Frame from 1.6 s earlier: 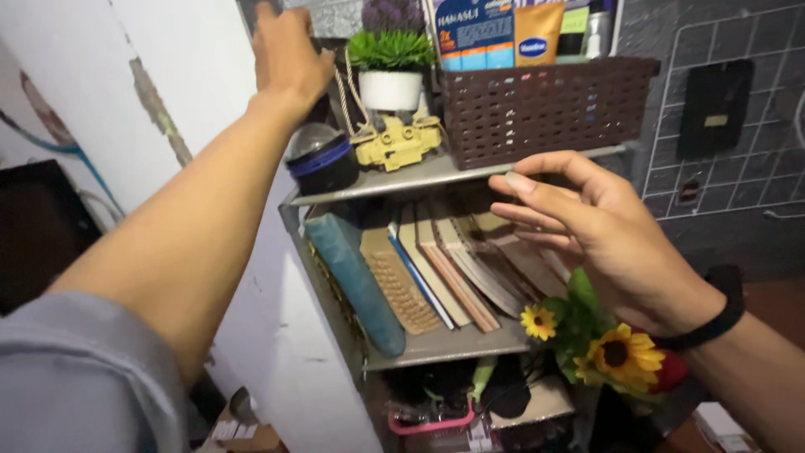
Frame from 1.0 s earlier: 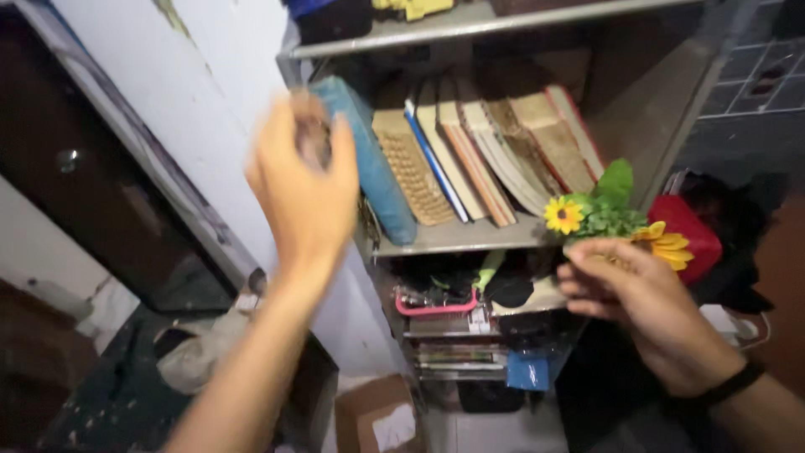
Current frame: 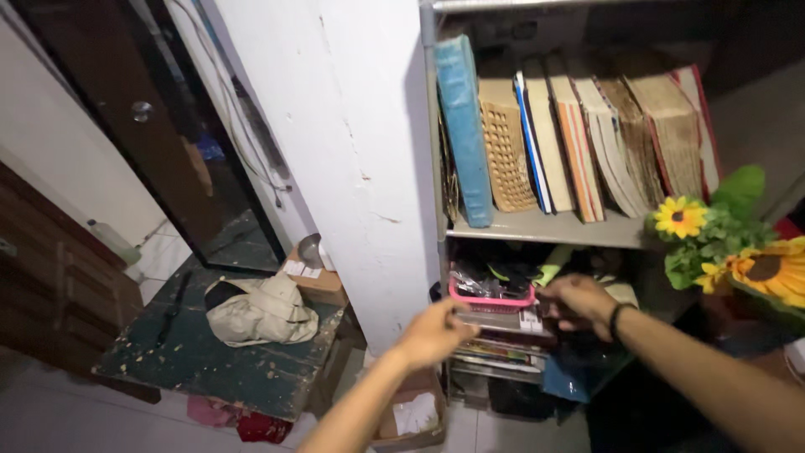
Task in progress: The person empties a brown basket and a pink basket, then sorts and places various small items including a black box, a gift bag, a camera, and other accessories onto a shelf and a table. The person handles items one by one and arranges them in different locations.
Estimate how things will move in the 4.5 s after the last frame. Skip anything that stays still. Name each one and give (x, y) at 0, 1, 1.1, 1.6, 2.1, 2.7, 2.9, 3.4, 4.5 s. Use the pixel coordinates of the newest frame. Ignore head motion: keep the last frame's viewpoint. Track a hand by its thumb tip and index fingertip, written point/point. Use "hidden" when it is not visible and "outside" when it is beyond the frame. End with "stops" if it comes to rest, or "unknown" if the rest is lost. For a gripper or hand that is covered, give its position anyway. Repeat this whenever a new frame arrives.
pink plastic basket: (492, 287) (496, 289) (495, 289) (494, 284) (494, 285) (483, 293) (479, 299) (480, 298) (485, 330)
left hand: (477, 329)/(469, 312) (487, 269)/(469, 262) (489, 267)/(470, 258) (492, 261)/(485, 269) (492, 260)/(483, 275) (474, 302)/(476, 320) (471, 301)/(478, 310) (480, 305)/(485, 307) (484, 357)/(484, 356)
right hand: (539, 288)/(548, 298) (530, 264)/(542, 258) (531, 264)/(541, 263) (570, 262)/(569, 271) (580, 277)/(586, 285) (575, 279)/(582, 279) (556, 304)/(548, 291) (551, 306)/(538, 287) (563, 286)/(559, 273)

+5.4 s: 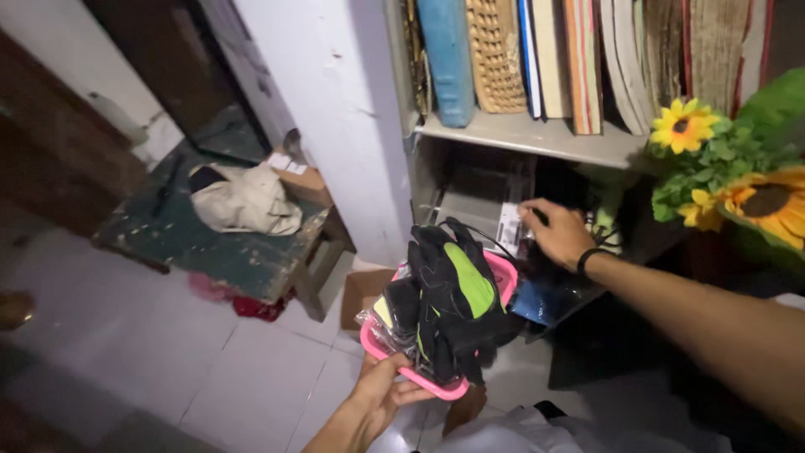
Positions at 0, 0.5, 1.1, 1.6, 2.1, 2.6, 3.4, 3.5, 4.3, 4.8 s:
pink plastic basket: (434, 322) outside hidden hidden outside hidden hidden hidden hidden hidden
black and green glove: (465, 294) (465, 294) (465, 294) (465, 294) (465, 294) (465, 294) outside outside outside outside
black and green glove: (435, 325) (435, 325) (435, 325) (435, 325) (435, 325) (435, 325) outside outside outside outside
left hand: (407, 361)/(399, 336) outside/(445, 433) outside outside outside outside outside outside outside outside
right hand: (521, 215)/(523, 211) (589, 346)/(537, 348) outside outside outside outside outside outside outside outside

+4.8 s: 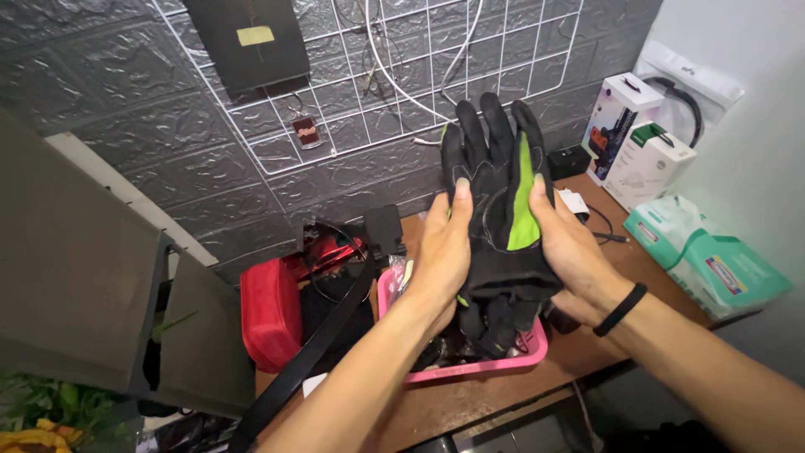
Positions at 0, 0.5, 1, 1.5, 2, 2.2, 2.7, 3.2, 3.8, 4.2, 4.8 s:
black and green glove: (501, 201) (544, 181) (497, 207) (581, 136) (413, 156) (422, 153) (706, 242) (635, 279) (604, 264) stops
black and green glove: (493, 308) (457, 255) (444, 259) (346, 250) (412, 180) (409, 179) (709, 291) (637, 312) (629, 313) stops
black smartphone: (436, 275) (436, 275) (436, 275) (436, 275) (436, 275) (436, 275) (436, 275) (473, 307) (474, 309) (471, 308) (458, 303)
left hand: (462, 186)/(483, 188) (407, 226)/(428, 207) (383, 232)/(398, 221) (329, 216)/(349, 210) (393, 181)/(422, 183) (428, 187)/(440, 173) (417, 233)/(416, 210) (433, 294)/(426, 248) (437, 303)/(432, 253) (436, 298)/(429, 254) (418, 284)/(412, 255)
right hand: (533, 186)/(505, 182) (597, 155)/(539, 165) (534, 188)/(539, 149) (588, 146)/(597, 116) (445, 201)/(444, 150) (470, 220)/(468, 169) (698, 253)/(708, 230) (653, 270)/(665, 249) (669, 241)/(682, 222) (622, 185)/(640, 161) (515, 255)/(510, 230)

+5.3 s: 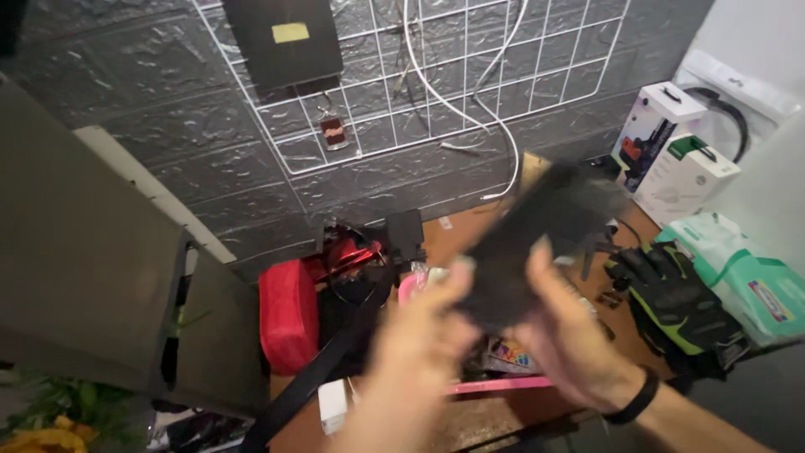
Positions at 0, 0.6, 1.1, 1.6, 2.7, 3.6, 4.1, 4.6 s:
black smartphone: (535, 245) (671, 270) (670, 280) hidden hidden hidden hidden hidden
phone case in clear plastic wrap: (496, 298) (480, 303) (478, 306) (455, 231) (678, 288) stops
yellow packet: hidden (524, 340) (524, 340) (524, 340) (524, 340) hidden hidden (509, 302)
black wristwatch: (441, 355) (441, 355) (441, 355) (441, 355) (457, 325) (434, 331) (441, 338) (441, 338)
left hand: (460, 262)/(463, 260) (441, 319)/(449, 257) (442, 297)/(443, 258) (444, 162)/(428, 129) (461, 363)/(448, 313) (448, 378)/(438, 329) (434, 337)/(427, 310) (418, 286)/(417, 292)
right hand: (543, 254)/(487, 246) (661, 295)/(687, 263) (652, 311)/(682, 276) (610, 221)/(608, 192) (573, 302)/(572, 275) (505, 327)/(487, 299) (512, 311)/(505, 302) (531, 304)/(529, 285)

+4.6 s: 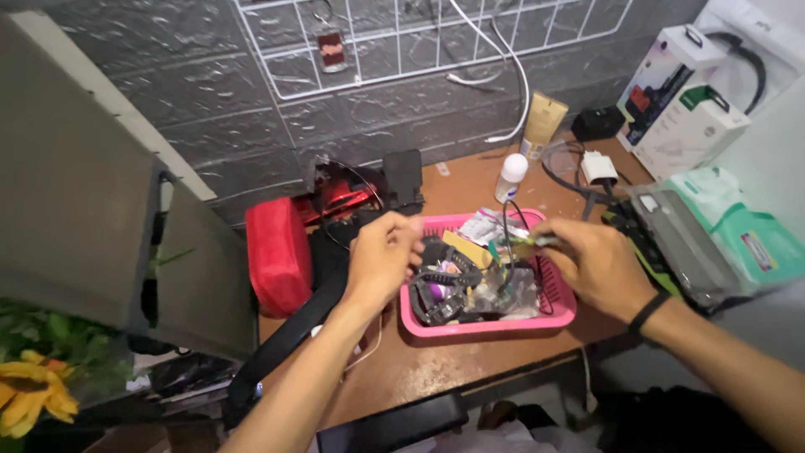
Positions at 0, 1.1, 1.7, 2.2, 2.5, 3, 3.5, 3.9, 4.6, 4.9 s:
yellow packet: (528, 245) (668, 216) (668, 205) (689, 217) stops
black wristwatch: (440, 283) (457, 273) (446, 274) (444, 255) (427, 232) (410, 211) (412, 205) (405, 203) (403, 209) (411, 205)
dark blue roll-on bottle: hidden hidden hidden hidden (491, 286) (499, 290) (518, 282) (527, 256) (551, 237) (544, 237)
small clear plastic bag: (509, 296) (509, 296) (509, 296) hidden hidden hidden (525, 277) (544, 247) (569, 254) (568, 256)
left hand: (419, 230)/(417, 236) (466, 305)/(466, 257) (442, 320)/(453, 270) (448, 265)/(450, 240) (423, 216)/(427, 203) (378, 184)/(400, 184) (376, 178)/(400, 177) (371, 176)/(391, 177) (362, 179)/(386, 177) (374, 176)/(397, 177)
right hand: (536, 252)/(535, 234) (686, 217)/(682, 215) (645, 212)/(663, 191) (499, 312)/(478, 274) (516, 299)/(476, 271) (515, 307)/(480, 271) (531, 301)/(500, 264) (532, 274)/(516, 237) (574, 230)/(552, 223) (566, 228)/(552, 227)

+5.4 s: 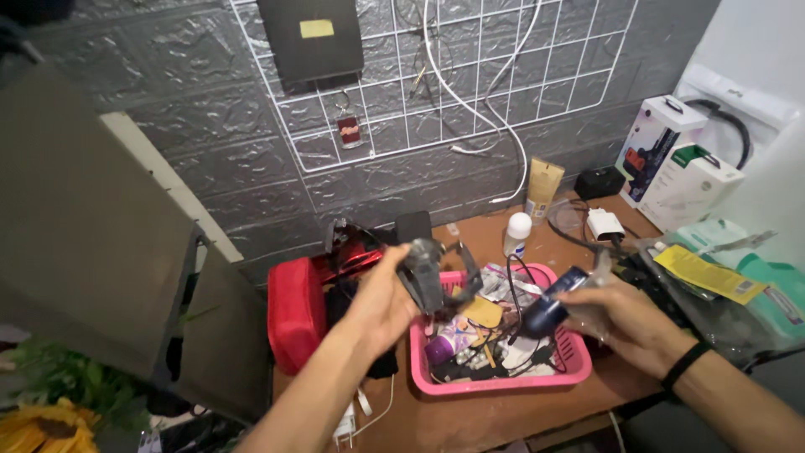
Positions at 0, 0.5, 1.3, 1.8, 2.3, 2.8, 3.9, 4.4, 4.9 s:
black wristwatch: (436, 276) (467, 316) (462, 313) (469, 326) (457, 335) (440, 359) stops
dark blue roll-on bottle: (553, 303) (527, 348) (521, 357) stops
small clear plastic bag: (591, 299) (542, 297) (517, 317) (550, 323) (575, 338) outside outside outside outside
left hand: (406, 248)/(428, 251) (453, 289)/(461, 290) (489, 330)/(441, 296) (482, 352)/(454, 305) (475, 354)/(437, 298) outside/(483, 452) outside outside (503, 429)/(500, 394)
right hand: (565, 296)/(564, 286) (517, 321)/(535, 297) (505, 324)/(514, 295) (555, 312)/(564, 288) (586, 333)/(589, 302) outside outside outside outside/(503, 447)

